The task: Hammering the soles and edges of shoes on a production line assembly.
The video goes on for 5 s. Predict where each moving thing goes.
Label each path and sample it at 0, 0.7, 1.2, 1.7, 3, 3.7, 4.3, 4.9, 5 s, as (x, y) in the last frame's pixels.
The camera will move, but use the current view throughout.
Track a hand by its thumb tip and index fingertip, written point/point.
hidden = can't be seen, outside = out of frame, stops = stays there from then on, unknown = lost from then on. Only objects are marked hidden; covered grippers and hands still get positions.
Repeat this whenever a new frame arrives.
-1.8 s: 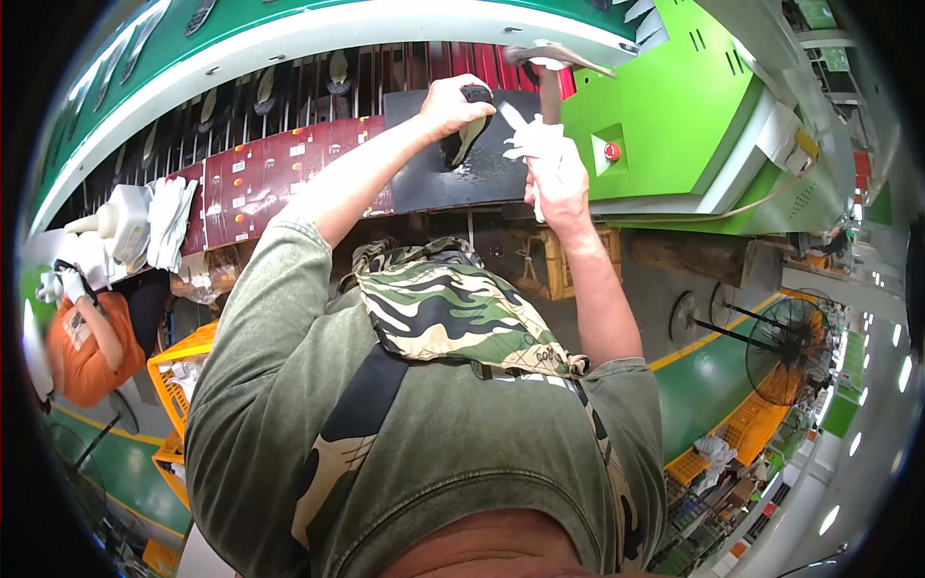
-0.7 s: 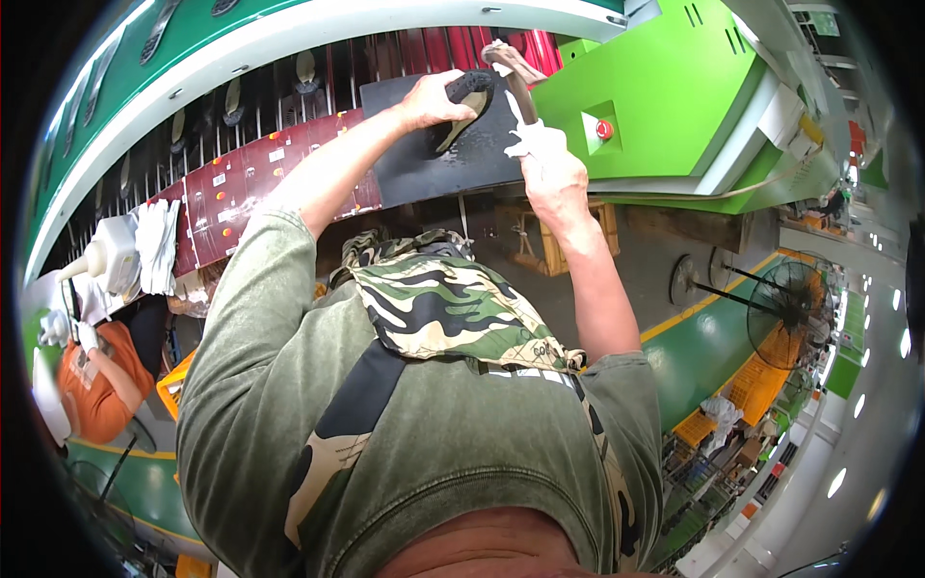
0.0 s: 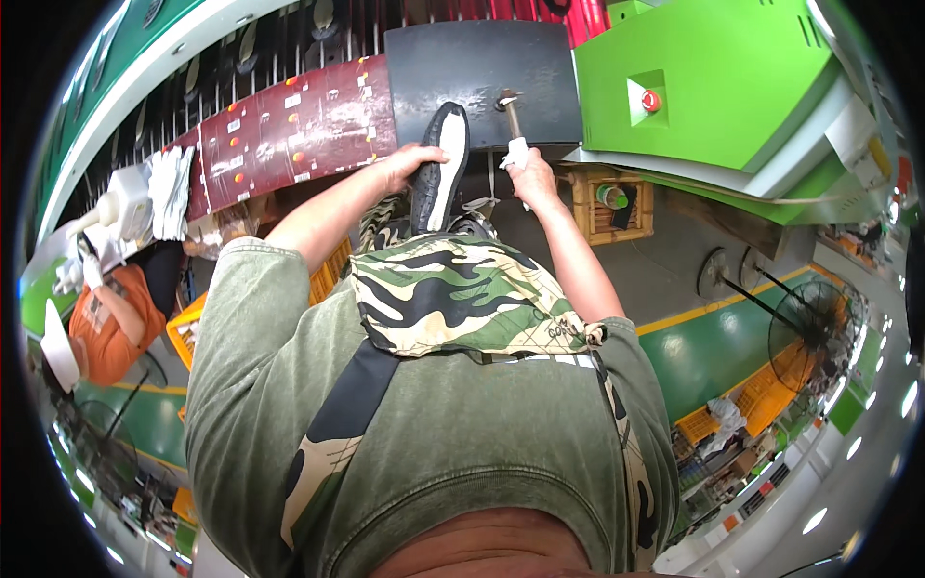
claw hammer with cloth-wrapped handle: (515, 133) (491, 105) (497, 61) (528, 39) (493, 115) (472, 121) (481, 108) (535, 94) (525, 85)
black shoe with white underside: (441, 166) (442, 184) (443, 184) (443, 180) (441, 175) (441, 173) (437, 174) (409, 105) (411, 97)
left hand: (446, 155)/(448, 160) (445, 174)/(447, 172) (446, 175)/(450, 174) (447, 171)/(451, 172) (446, 169)/(448, 168) (444, 166)/(448, 165) (443, 164)/(447, 164) (392, 100)/(390, 88) (392, 105)/(384, 90)
right hand: (510, 164)/(523, 162) (496, 142)/(505, 140) (501, 112)/(511, 105) (507, 95)/(514, 86) (497, 142)/(505, 132) (485, 146)/(494, 137) (479, 146)/(493, 134) (525, 133)/(533, 133) (514, 130)/(520, 126)

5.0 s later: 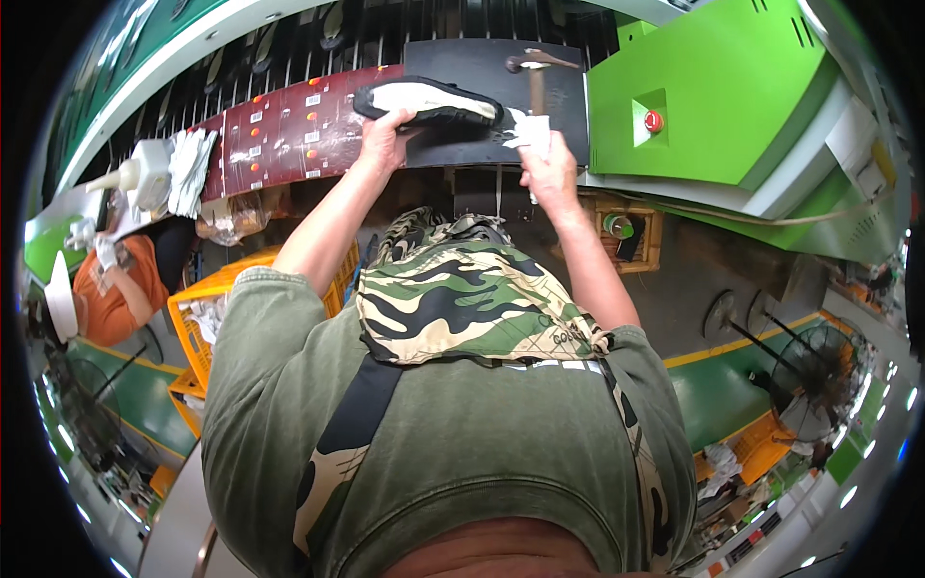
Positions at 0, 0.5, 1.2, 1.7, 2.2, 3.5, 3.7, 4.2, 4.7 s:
claw hammer with cloth-wrapped handle: (538, 101) (507, 136) (541, 87) (582, 80) (601, 129) (516, 127) (506, 145) (550, 123) (559, 171)
black shoe with white underside: (428, 104) (449, 128) (460, 127) stops
left hand: (409, 110)/(403, 95) (416, 152)/(419, 142) (441, 172)/(437, 164) stops
right hand: (522, 145)/(530, 142) (501, 175)/(517, 168) (520, 127)/(538, 127) (541, 115)/(558, 115) (546, 133)/(564, 131) (491, 162)/(506, 164) (487, 177)/(501, 177) (503, 159)/(514, 157) (499, 169)/(519, 164)

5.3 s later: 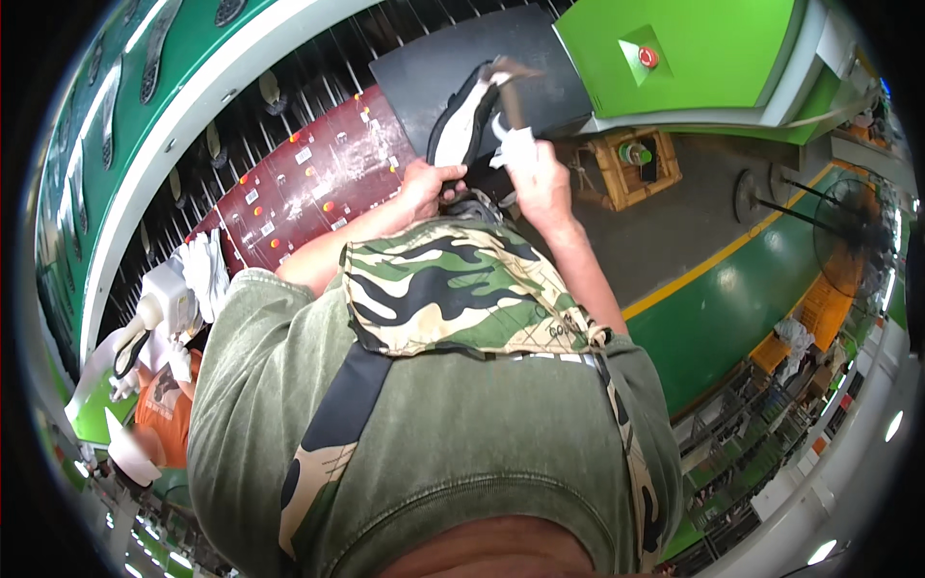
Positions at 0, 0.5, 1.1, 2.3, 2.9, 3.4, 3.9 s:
claw hammer with cloth-wrapped handle: (513, 110) (587, 113) (523, 110) (527, 104) (521, 124) (527, 154) (518, 154)
black shoe with white underside: (461, 121) (459, 119) (460, 121) (457, 121) (446, 117) (335, 59) (324, 44)
left hand: (463, 172)/(458, 170) (463, 167)/(456, 165) (463, 169)/(456, 164) (465, 165)/(455, 160) (454, 159)/(449, 155) (349, 56)/(351, 58) (344, 50)/(350, 54)
right hand: (511, 159)/(524, 148) (545, 151)/(556, 142) (515, 160)/(525, 154) (520, 154)/(528, 148) (512, 168)/(519, 168) (512, 189)/(521, 187) (513, 192)/(524, 187)

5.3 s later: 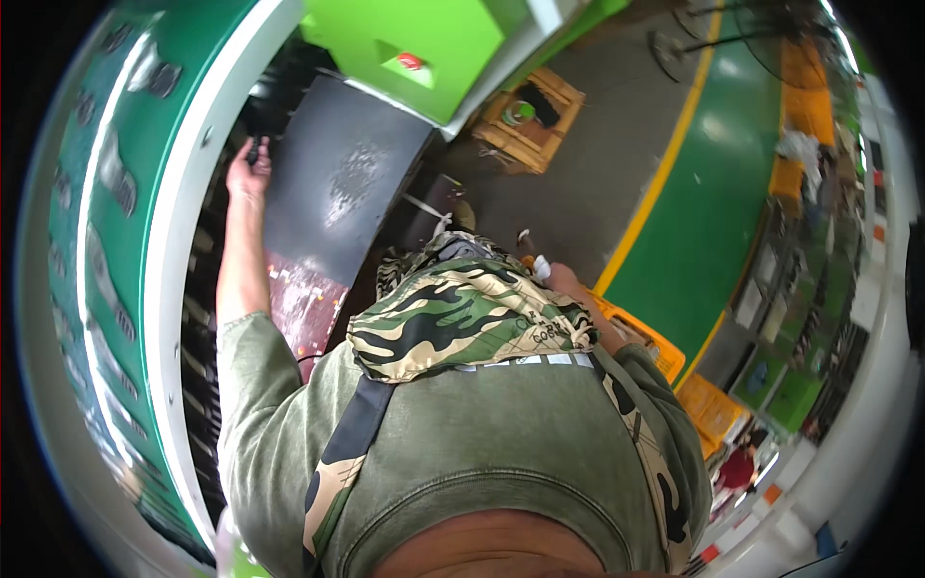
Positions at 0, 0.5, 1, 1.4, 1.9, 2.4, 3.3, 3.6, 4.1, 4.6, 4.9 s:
claw hammer with cloth-wrapped handle: (533, 257) (414, 161) (403, 156) (303, 135) (278, 184) (304, 202) (317, 158) (310, 183) (369, 187) (358, 211) (282, 138)
black shoe with white underside: (257, 127) (274, 241) (294, 232) (295, 219) (296, 218) (305, 221) (299, 213) (286, 188) (381, 266) (388, 259) (388, 258)
left hand: (249, 139)/(256, 138) (269, 284)/(264, 279) (278, 229)/(262, 214) (290, 198)/(273, 189) (295, 193)/(279, 182) (300, 189)/(281, 170) (296, 191)/(280, 176) (295, 202)/(264, 188) (369, 258)/(378, 249) (378, 254)/(382, 246) (380, 252)/(384, 243)
right hand: (540, 281)/(545, 275) (438, 193)/(446, 178) (430, 187)/(434, 178) (354, 188)/(348, 169) (350, 209)/(334, 210) (367, 200)/(358, 195) (354, 215)/(354, 199) (357, 216)/(359, 202) (396, 202)/(398, 192) (393, 225)/(389, 212) (316, 190)/(314, 177)

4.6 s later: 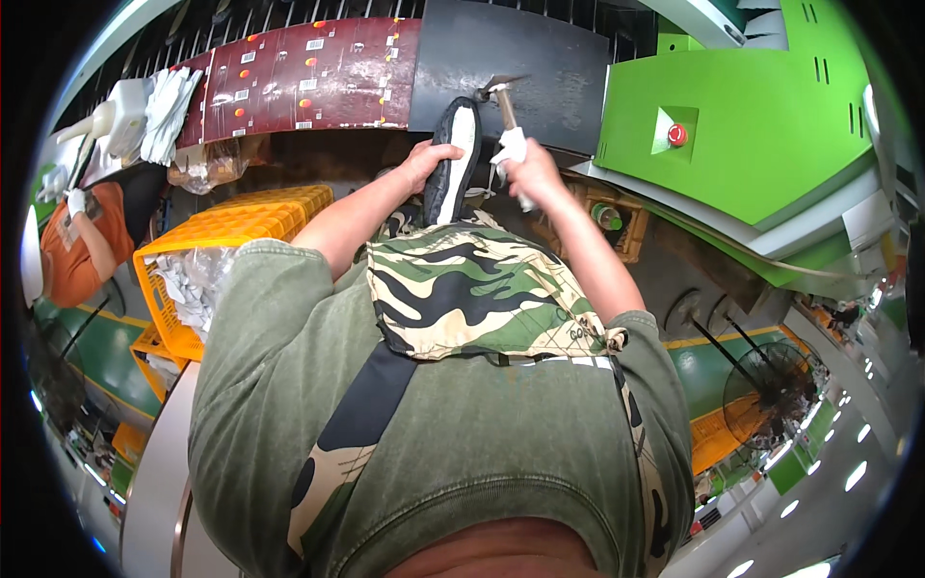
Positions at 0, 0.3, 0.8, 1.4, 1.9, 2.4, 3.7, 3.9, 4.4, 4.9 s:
claw hammer with cloth-wrapped handle: (507, 118) (610, 46) (501, 96) (511, 59) (560, 41) (533, 81) (496, 112) (548, 59) (484, 119) (515, 102)
right hand: (507, 157)/(515, 148) (559, 82)/(567, 77) (520, 120)/(531, 113) (517, 114)/(531, 105) (524, 103)/(542, 90) (518, 122)/(530, 113) (501, 154)/(512, 146) (514, 113)/(528, 105) (499, 146)/(514, 135) (500, 144)/(518, 135)

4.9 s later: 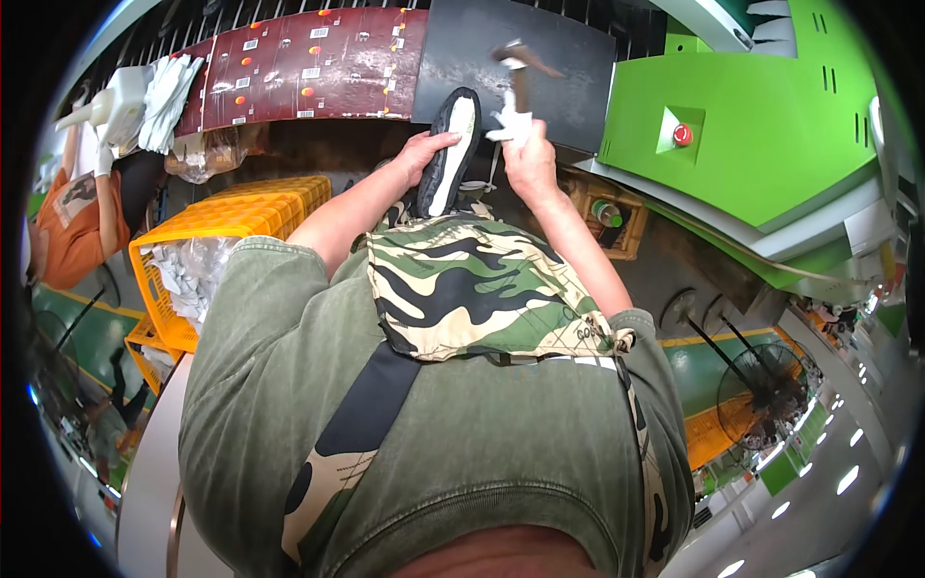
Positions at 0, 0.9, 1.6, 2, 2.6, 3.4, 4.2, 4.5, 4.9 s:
claw hammer with cloth-wrapped handle: (520, 95) (568, 90) (523, 124) (664, 99) (559, 114) (581, 116) (530, 83) (530, 88) (542, 84)
black shoe with white underside: (449, 152) (436, 62) (457, 104) (481, 99) (493, 103) (496, 103) (454, 80) (457, 78) (466, 79)
left hand: (457, 136)/(457, 139) (414, 60)/(416, 44) (416, 130)/(423, 123) (448, 142)/(448, 132) (458, 143)/(459, 134) (456, 143)/(457, 134) (417, 116)/(414, 122) (419, 113)/(415, 116) (427, 115)/(423, 115)
right hand: (505, 137)/(522, 129) (545, 131)/(557, 126) (511, 160)/(524, 156) (605, 124)/(625, 120) (553, 145)/(570, 147) (549, 146)/(566, 148) (498, 117)/(511, 104) (499, 120)/(498, 117) (504, 119)/(513, 115)

